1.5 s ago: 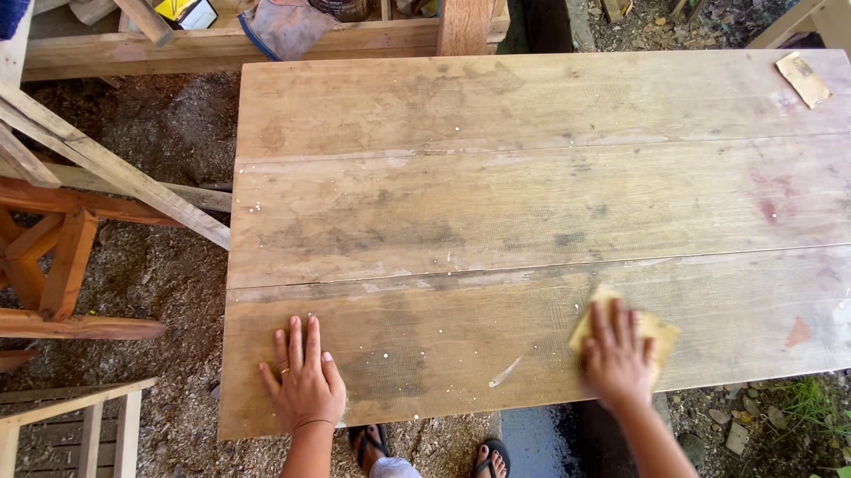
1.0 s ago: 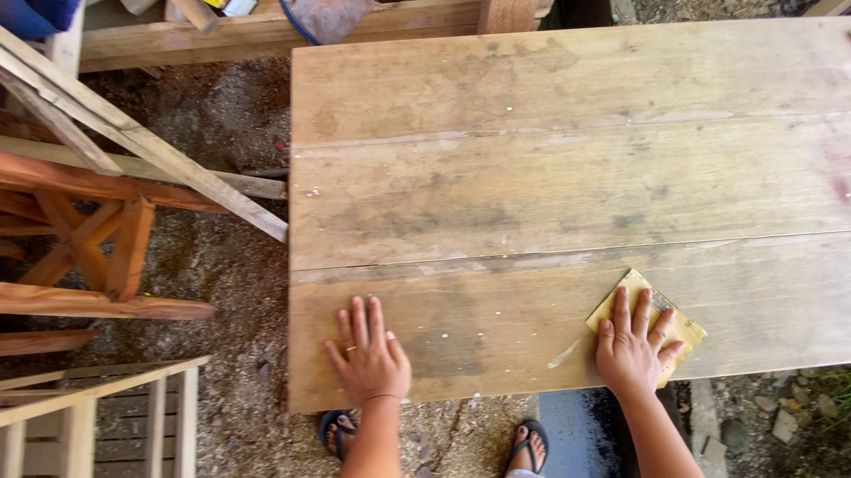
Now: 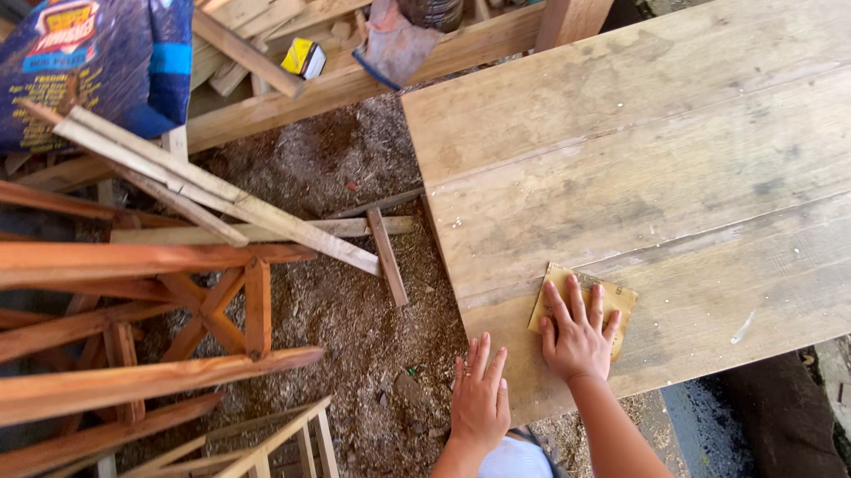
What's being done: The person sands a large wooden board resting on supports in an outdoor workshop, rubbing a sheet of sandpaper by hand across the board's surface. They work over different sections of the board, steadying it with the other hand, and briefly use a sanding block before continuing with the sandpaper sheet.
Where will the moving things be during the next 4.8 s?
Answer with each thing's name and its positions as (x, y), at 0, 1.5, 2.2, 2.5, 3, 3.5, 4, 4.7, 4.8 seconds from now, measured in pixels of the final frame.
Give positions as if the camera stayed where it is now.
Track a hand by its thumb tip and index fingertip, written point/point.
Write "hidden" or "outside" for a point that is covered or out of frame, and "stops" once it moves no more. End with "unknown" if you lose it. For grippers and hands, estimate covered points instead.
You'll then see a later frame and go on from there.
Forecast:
tan sandpaper sheet: (582, 311) (551, 383) (527, 390) (599, 368) (520, 392) (550, 390) (637, 395) (607, 370) (637, 356)
left hand: (502, 380)/(501, 348) (500, 311)/(527, 288) (502, 319)/(529, 294) (505, 316)/(532, 291) (507, 316)/(535, 290) (510, 314)/(538, 287) stops
right hand: (541, 314)/(547, 275) (524, 350)/(565, 343) (513, 341)/(542, 337) (585, 319)/(614, 314) (497, 348)/(525, 340) (533, 344)/(576, 347) (624, 347)/(666, 348) (586, 323)/(623, 317) (617, 312)/(656, 307)

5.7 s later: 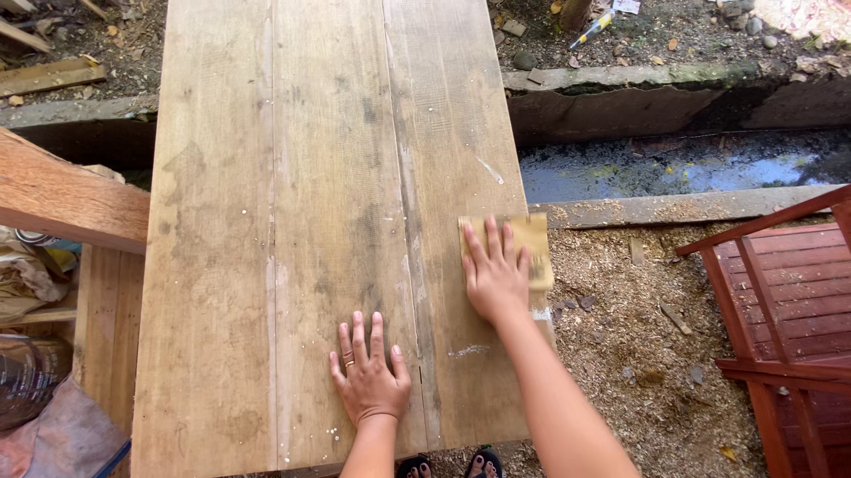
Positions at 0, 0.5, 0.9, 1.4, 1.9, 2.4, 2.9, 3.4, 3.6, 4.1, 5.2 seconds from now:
tan sandpaper sheet: (505, 254) (526, 313) (542, 365) (515, 242) (533, 323) (519, 266) (519, 250) (542, 390) (525, 280) (540, 397) (523, 294)
left hand: (394, 349)/(374, 311) (428, 330)/(413, 290) (438, 340)/(426, 298) (440, 346)/(426, 303) (437, 347)/(424, 304) (436, 346)/(423, 302) (435, 341)/(422, 302) (438, 338)/(424, 295) (439, 339)/(425, 295) (440, 334)/(427, 295) (438, 326)/(423, 285)
right hand: (463, 254)/(466, 219) (484, 319)/(485, 281) (497, 370)/(503, 330) (484, 240)/(491, 201) (509, 328)/(543, 290) (488, 274)/(513, 236) (484, 253)/(508, 216) (495, 399)/(518, 353) (486, 290)/(507, 247) (495, 410)/(514, 360) (482, 305)/(504, 265)

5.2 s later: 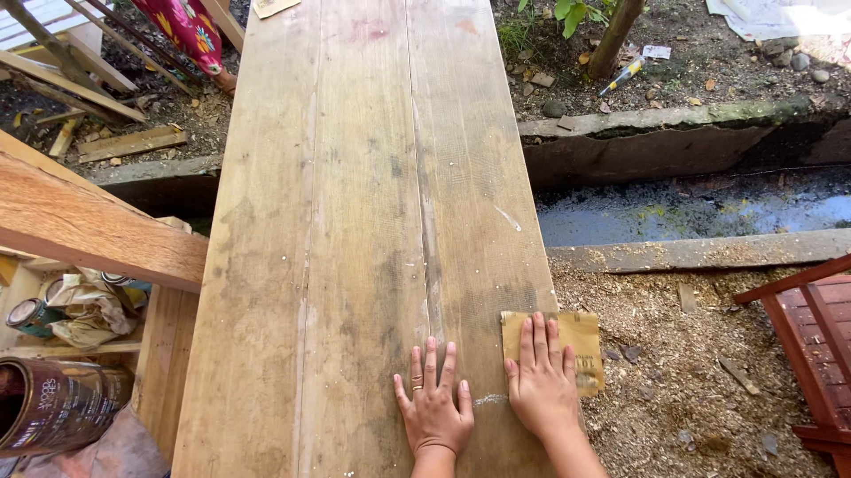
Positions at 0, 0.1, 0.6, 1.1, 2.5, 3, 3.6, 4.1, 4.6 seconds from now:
tan sandpaper sheet: (552, 353) (555, 386) (552, 387) (556, 345) (550, 378) (558, 426) (548, 392) (557, 412) (549, 366)
right hand: (509, 363)/(531, 322) (510, 393)/(532, 351) (505, 391)/(530, 348) (511, 348)/(532, 305) (506, 381)/(529, 341) (507, 427)/(533, 386) (503, 401)/(527, 358) (502, 415)/(527, 366) (502, 367)/(524, 321)

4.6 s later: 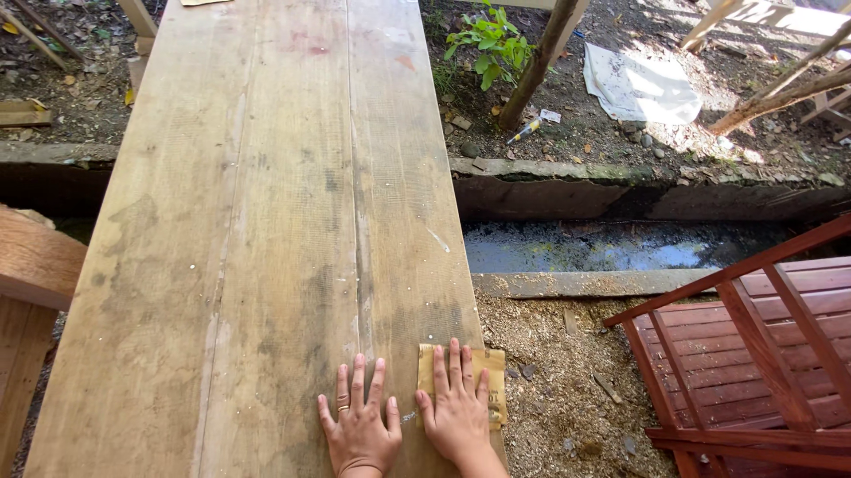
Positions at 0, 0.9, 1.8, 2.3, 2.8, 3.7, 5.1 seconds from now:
tan sandpaper sheet: (461, 386) (462, 411) (461, 422) (456, 395) (466, 454) (455, 406) (457, 425)
right hand: (418, 389)/(441, 344) (418, 414)/(441, 368) (414, 426)/(438, 379) (412, 400)/(435, 354) (410, 460)/(439, 406) (409, 415)/(413, 375) (408, 433)/(413, 393)

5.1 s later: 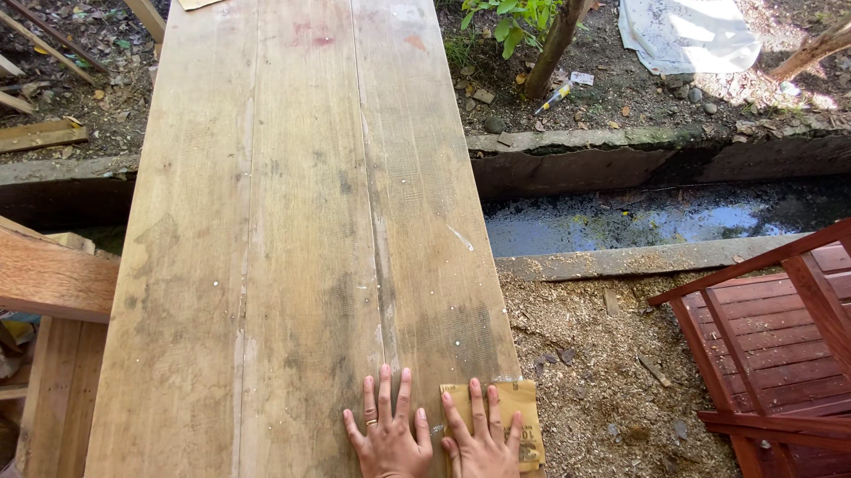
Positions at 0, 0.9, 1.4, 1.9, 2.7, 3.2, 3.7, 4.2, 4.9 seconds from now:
tan sandpaper sheet: (492, 425) (452, 441) (433, 327) (461, 433) (519, 425) (495, 308) (503, 372) (506, 414) (511, 404)
left hand: (420, 412)/(404, 367) (325, 392)/(318, 361) (341, 392)/(330, 357) (340, 390)/(330, 356) (399, 399)/(389, 356) stops
right hand: (441, 432)/(445, 393) (401, 455)/(398, 421) (393, 340)/(388, 308) (413, 443)/(410, 411) (470, 427)/(477, 390) (453, 309)/(461, 276) (464, 383)/(469, 346) (460, 423)/(466, 384) (469, 413)/(474, 375)

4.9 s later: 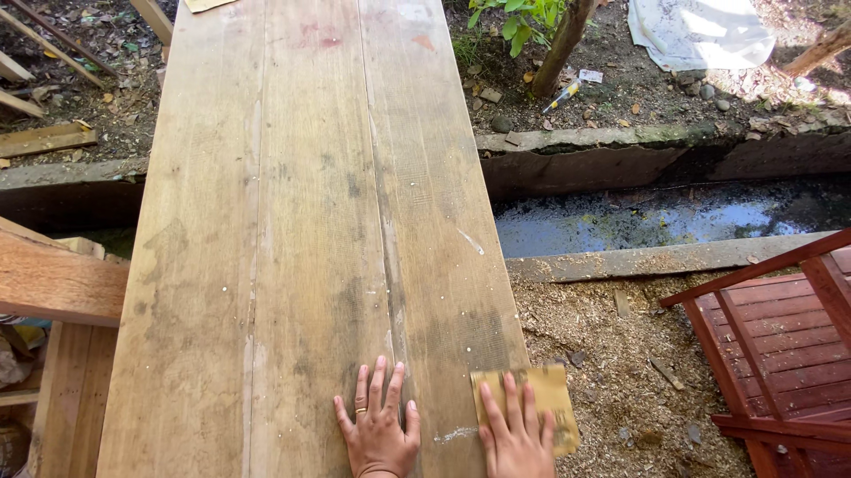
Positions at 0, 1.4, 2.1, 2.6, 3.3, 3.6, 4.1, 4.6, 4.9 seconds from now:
tan sandpaper sheet: (524, 410) (536, 401) (537, 407) (527, 359) (524, 371) (520, 353) (527, 411) (511, 334) (526, 402)
right hand: (480, 419)/(485, 380) (497, 404)/(533, 365) (498, 413)/(530, 376) (490, 365)/(525, 329) (486, 380)/(523, 344) (483, 362)/(519, 325) (486, 425)/(521, 387) (473, 346)/(501, 310) (486, 416)/(510, 377)

